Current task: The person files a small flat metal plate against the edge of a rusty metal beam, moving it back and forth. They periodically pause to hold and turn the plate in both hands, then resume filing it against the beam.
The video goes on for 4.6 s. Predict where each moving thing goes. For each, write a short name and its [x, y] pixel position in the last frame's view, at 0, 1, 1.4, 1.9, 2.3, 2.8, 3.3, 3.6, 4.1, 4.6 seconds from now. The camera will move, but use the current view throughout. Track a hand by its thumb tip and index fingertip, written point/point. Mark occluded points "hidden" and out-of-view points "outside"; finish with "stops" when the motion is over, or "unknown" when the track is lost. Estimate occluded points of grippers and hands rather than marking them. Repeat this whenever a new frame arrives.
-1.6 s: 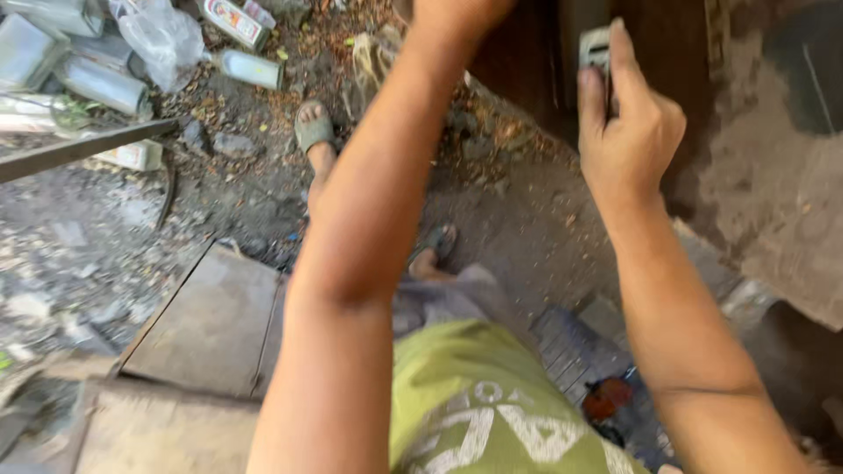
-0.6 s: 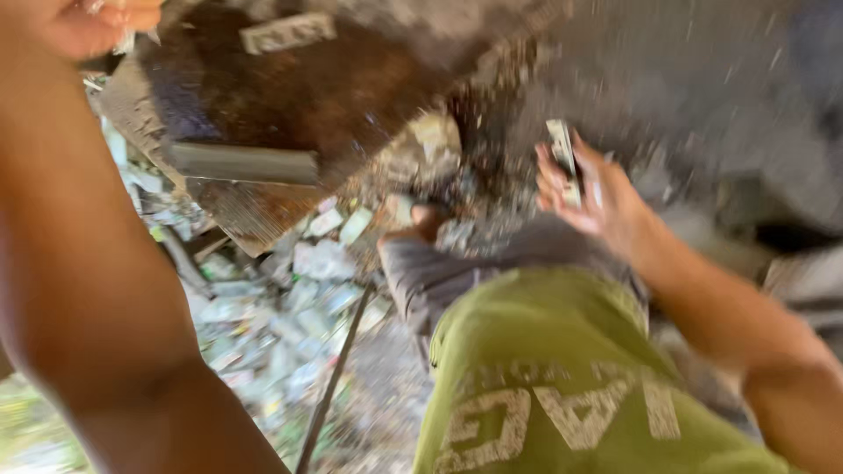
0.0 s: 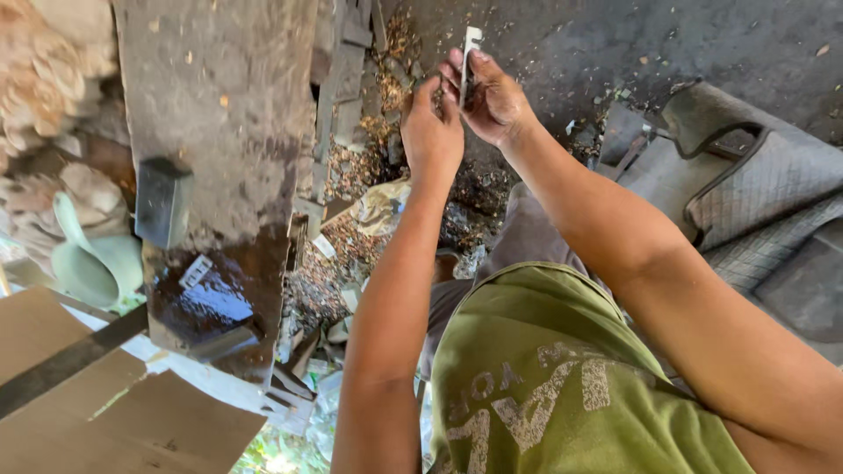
small flat slotted metal plate: [468, 65] [410, 234] [355, 394] [417, 379] [380, 332] [336, 369] [375, 397] [379, 398] [382, 403] [385, 405]
left hand: [455, 88]/[448, 78] [393, 247]/[393, 232] [355, 413]/[355, 406] [405, 388]/[404, 378] [378, 348]/[366, 333] [335, 371]/[330, 357] [389, 399]/[387, 388] [395, 406]/[389, 394] [400, 410]/[389, 403] [393, 417]/[384, 410]
right hand: [468, 50]/[455, 54] [434, 220]/[431, 216] [310, 371]/[316, 360] [125, 222]/[113, 206] unknown

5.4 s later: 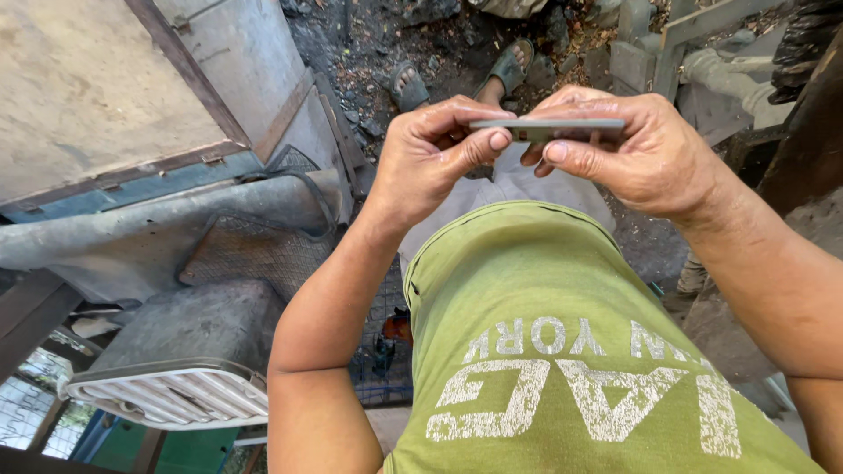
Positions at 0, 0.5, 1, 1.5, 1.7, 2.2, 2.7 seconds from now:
small flat slotted metal plate: [547, 128] [540, 138] [543, 142] [540, 142] [544, 139] [561, 140] [695, 1]
left hand: [501, 141]/[507, 124] [494, 148]/[501, 135] [496, 153]/[502, 140] [492, 163]/[504, 138] [497, 166]/[510, 141] [510, 153]/[526, 127] [629, 35]/outside
right hand: [559, 156]/[530, 137] [547, 166]/[521, 146] [556, 169]/[527, 132] [578, 159]/[558, 142] [594, 149]/[578, 128] [672, 143]/[642, 113] [681, 42]/[679, 26]

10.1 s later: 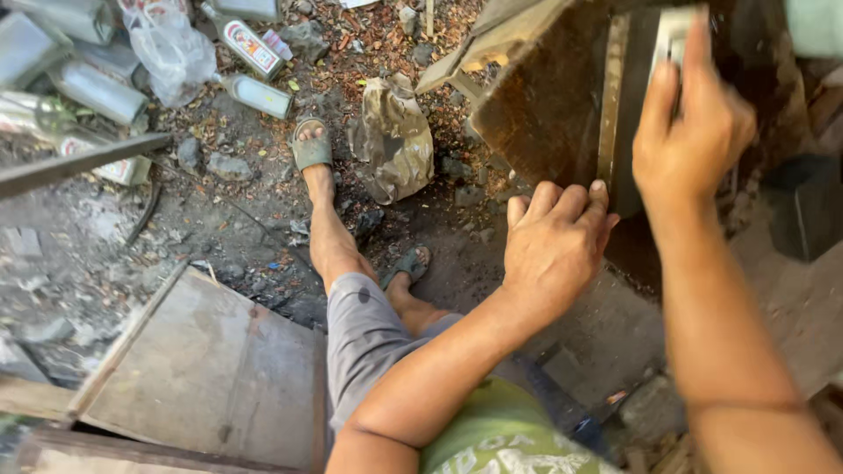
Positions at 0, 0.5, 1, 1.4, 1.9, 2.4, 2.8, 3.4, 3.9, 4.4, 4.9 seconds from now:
small flat slotted metal plate: [673, 50] [672, 44] [672, 39] [671, 34] outside outside [669, 14] [661, 48] outside outside [663, 92]
right hand: [679, 62]/[704, 9] outside/[699, 13] outside [671, 52]/outside [677, 73]/[701, 22] [679, 40]/outside [668, 58]/[679, 10] [653, 56]/[683, 3] [660, 38]/[673, 6] [664, 49]/outside [666, 82]/[686, 33]

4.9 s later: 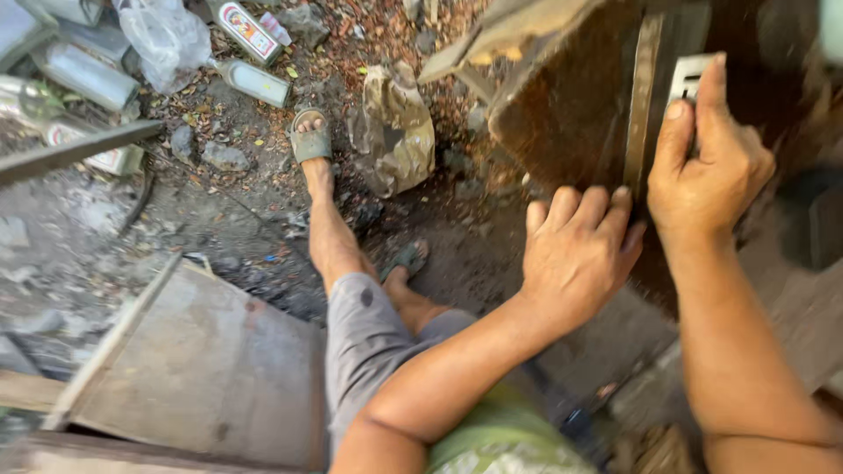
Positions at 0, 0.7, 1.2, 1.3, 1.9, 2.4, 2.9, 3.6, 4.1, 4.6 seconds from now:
small flat slotted metal plate: [688, 92] [701, 14] hidden hidden hidden [701, 63] [725, 30] [708, 105] [697, 151] hidden
left hand: [643, 229]/[626, 189] [645, 223]/[623, 188] [649, 226]/[629, 193] [648, 223]/[628, 191] [652, 225]/[634, 199] [654, 224]/[638, 200] [657, 225]/[640, 207] [632, 226]/[637, 190] [416, 300]/[415, 264] [370, 267]/[370, 236]
right hand: [691, 82]/[717, 31] [701, 56]/[724, 14] unknown

